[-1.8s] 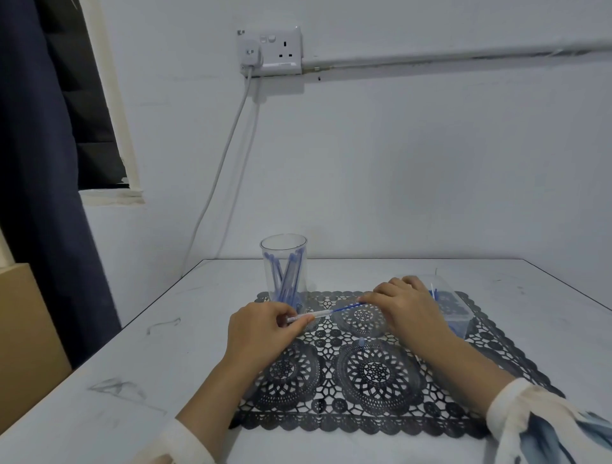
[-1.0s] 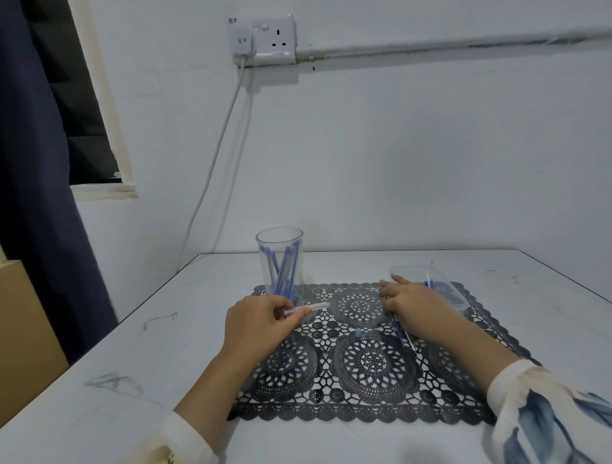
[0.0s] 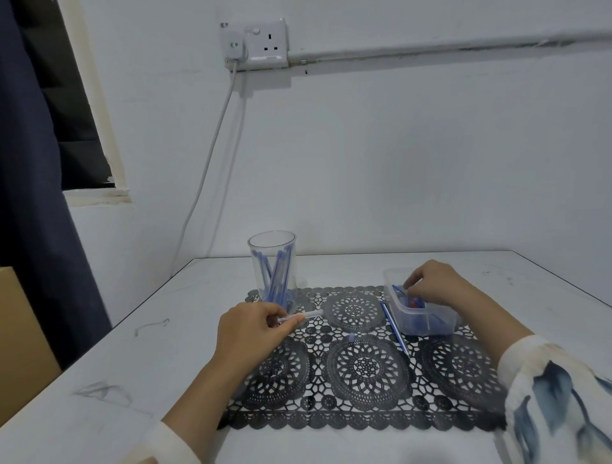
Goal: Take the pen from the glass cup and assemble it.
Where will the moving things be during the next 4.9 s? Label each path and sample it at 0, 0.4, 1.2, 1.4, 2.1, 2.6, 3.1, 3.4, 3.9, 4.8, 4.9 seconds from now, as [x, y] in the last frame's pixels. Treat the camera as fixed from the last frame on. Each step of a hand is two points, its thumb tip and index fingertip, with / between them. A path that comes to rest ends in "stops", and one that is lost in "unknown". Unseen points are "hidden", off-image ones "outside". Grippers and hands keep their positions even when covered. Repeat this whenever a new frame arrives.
blue ink refill: hidden hidden [385, 256] [369, 262] [361, 297] [358, 298] [355, 299] [355, 299] [347, 302] [320, 316] [320, 317]
left hand: [304, 309]/[289, 315] [307, 313]/[292, 321] [307, 310]/[291, 319] [303, 310]/[289, 317] [300, 307]/[285, 314] [300, 306]/[285, 315] [301, 306]/[286, 315] [301, 306]/[288, 314] [302, 305]/[289, 315] [316, 315]/[302, 321] [316, 313]/[302, 321]
right hand: [411, 293]/[405, 291] [403, 298]/[404, 298] [394, 262]/[375, 255] [366, 277]/[361, 271] [365, 306]/[334, 291] [360, 306]/[331, 293] [358, 301]/[331, 295] [358, 299]/[329, 295] [340, 306]/[352, 297] [338, 316]/[312, 302] [339, 316]/[311, 302]

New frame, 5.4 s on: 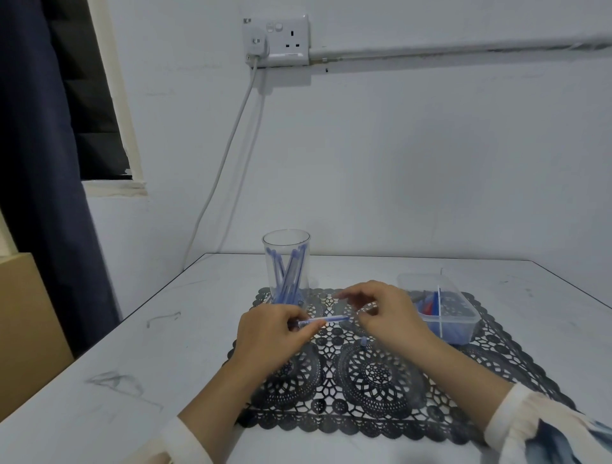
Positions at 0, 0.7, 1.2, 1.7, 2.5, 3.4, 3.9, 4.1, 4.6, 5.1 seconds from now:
clear pen barrel: [316, 320] [313, 321] [315, 320] [315, 315] [318, 318] [316, 306] [321, 310] [321, 310] [323, 306] [312, 300]
small blue pen end plug: [364, 342] [359, 341] [348, 313] [348, 310] [347, 312] [346, 299] [352, 303] [350, 303] hidden hidden
left hand: [329, 315]/[314, 320] [326, 313]/[310, 318] [327, 314]/[310, 320] [325, 312]/[310, 321] [327, 315]/[316, 322] [325, 307]/[316, 314] [329, 309]/[321, 314] [327, 309]/[324, 312] [292, 316]/[320, 296] [280, 314]/[308, 288]
right hand: [364, 313]/[335, 296] [360, 336]/[347, 339] [350, 312]/[342, 304] [349, 310]/[344, 302] [348, 312]/[341, 303] [348, 296]/[341, 298] [348, 292]/[349, 315] [349, 296]/[347, 310] [354, 299]/[352, 305] [341, 291]/[357, 326]

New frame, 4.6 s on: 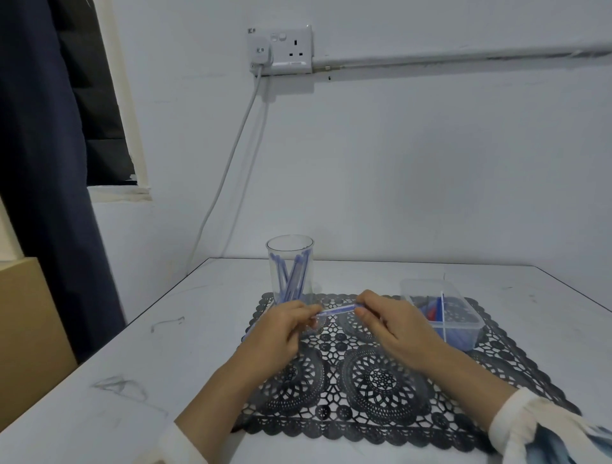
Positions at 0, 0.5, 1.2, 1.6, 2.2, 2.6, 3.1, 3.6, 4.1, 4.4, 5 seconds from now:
clear pen barrel: [327, 312] [315, 306] [226, 297] [243, 311] [254, 320] [258, 331] stops
clear pen barrel: hidden hidden hidden hidden hidden hidden hidden hidden [298, 235] [304, 202] [291, 312]
left hand: [296, 322]/[323, 301] [284, 319]/[312, 294] [230, 308]/[228, 294] [251, 316]/[242, 303] [245, 316]/[251, 305] [242, 311]/[248, 301] [273, 244]/[278, 246] [277, 258]/[272, 268] [303, 199]/[288, 209] [281, 153]/[293, 161] [313, 313]/[311, 307]
right hand: [358, 305]/[355, 311] [344, 297]/[361, 332] [316, 373]/[321, 326] [317, 373]/[320, 327] [315, 373]/[321, 327] [314, 370]/[322, 330] [315, 372]/[323, 332] [320, 373]/[321, 328] [316, 370]/[324, 330] [316, 370]/[325, 331] [323, 354]/[326, 324]

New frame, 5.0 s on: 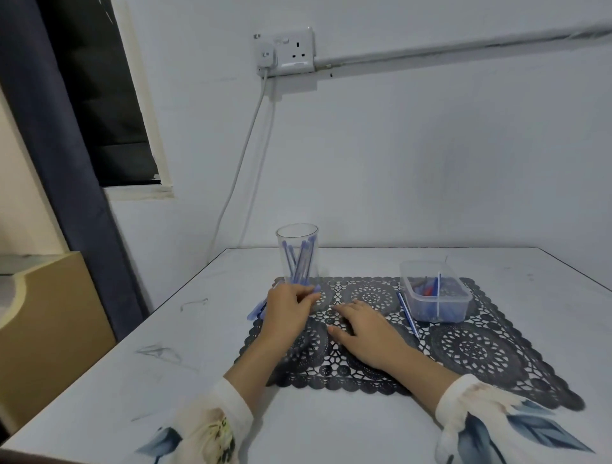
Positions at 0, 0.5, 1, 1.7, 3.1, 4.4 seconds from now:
clear pen barrel: [298, 290] [327, 306] [332, 306] [331, 306] [328, 309] [323, 303]
left hand: [317, 289]/[315, 285] [335, 314]/[330, 310] [332, 305]/[331, 298] [323, 297]/[320, 313] [333, 301]/[319, 316] [324, 298]/[327, 302]
right hand: [327, 325]/[330, 301] [343, 321]/[337, 307] [356, 315]/[350, 306] [356, 307]/[348, 300] [341, 314]/[339, 307] [354, 307]/[342, 301]

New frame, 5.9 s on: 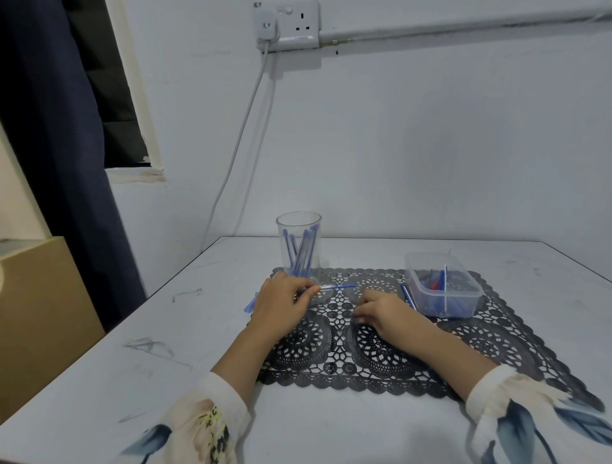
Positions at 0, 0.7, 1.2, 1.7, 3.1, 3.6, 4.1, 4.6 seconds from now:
blue ink refill: [344, 286] [350, 293] [336, 293] [354, 297] [407, 320] [408, 314] [409, 309] [409, 309]
left hand: [317, 282]/[321, 282] [326, 287]/[328, 290] [327, 285]/[326, 290] [329, 291]/[328, 290] [309, 296]/[325, 281] [313, 294]/[325, 282] stops
right hand: [357, 315]/[346, 308] [377, 294]/[359, 274] [358, 308]/[341, 290] [362, 310]/[359, 299] [401, 297]/[388, 292] [394, 297]/[387, 294] [428, 261]/[417, 258] [427, 285]/[436, 279]

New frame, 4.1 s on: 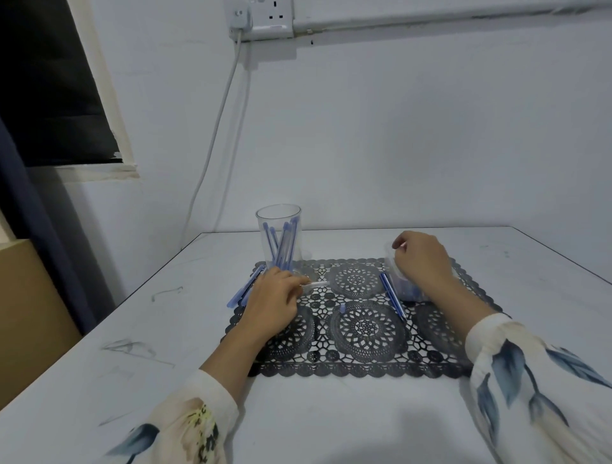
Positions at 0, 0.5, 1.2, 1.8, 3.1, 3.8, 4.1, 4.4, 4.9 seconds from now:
blue ink refill: hidden hidden [411, 258] [408, 257] [359, 267] [359, 265] [361, 267] [363, 270] [353, 270]
right hand: [406, 248]/[395, 246] [405, 271]/[414, 265] [405, 271]/[414, 265] [402, 272]/[407, 264] [363, 278]/[336, 260] [364, 270]/[336, 261] [361, 271]/[334, 262] [358, 280]/[334, 267] [343, 276]/[357, 269]

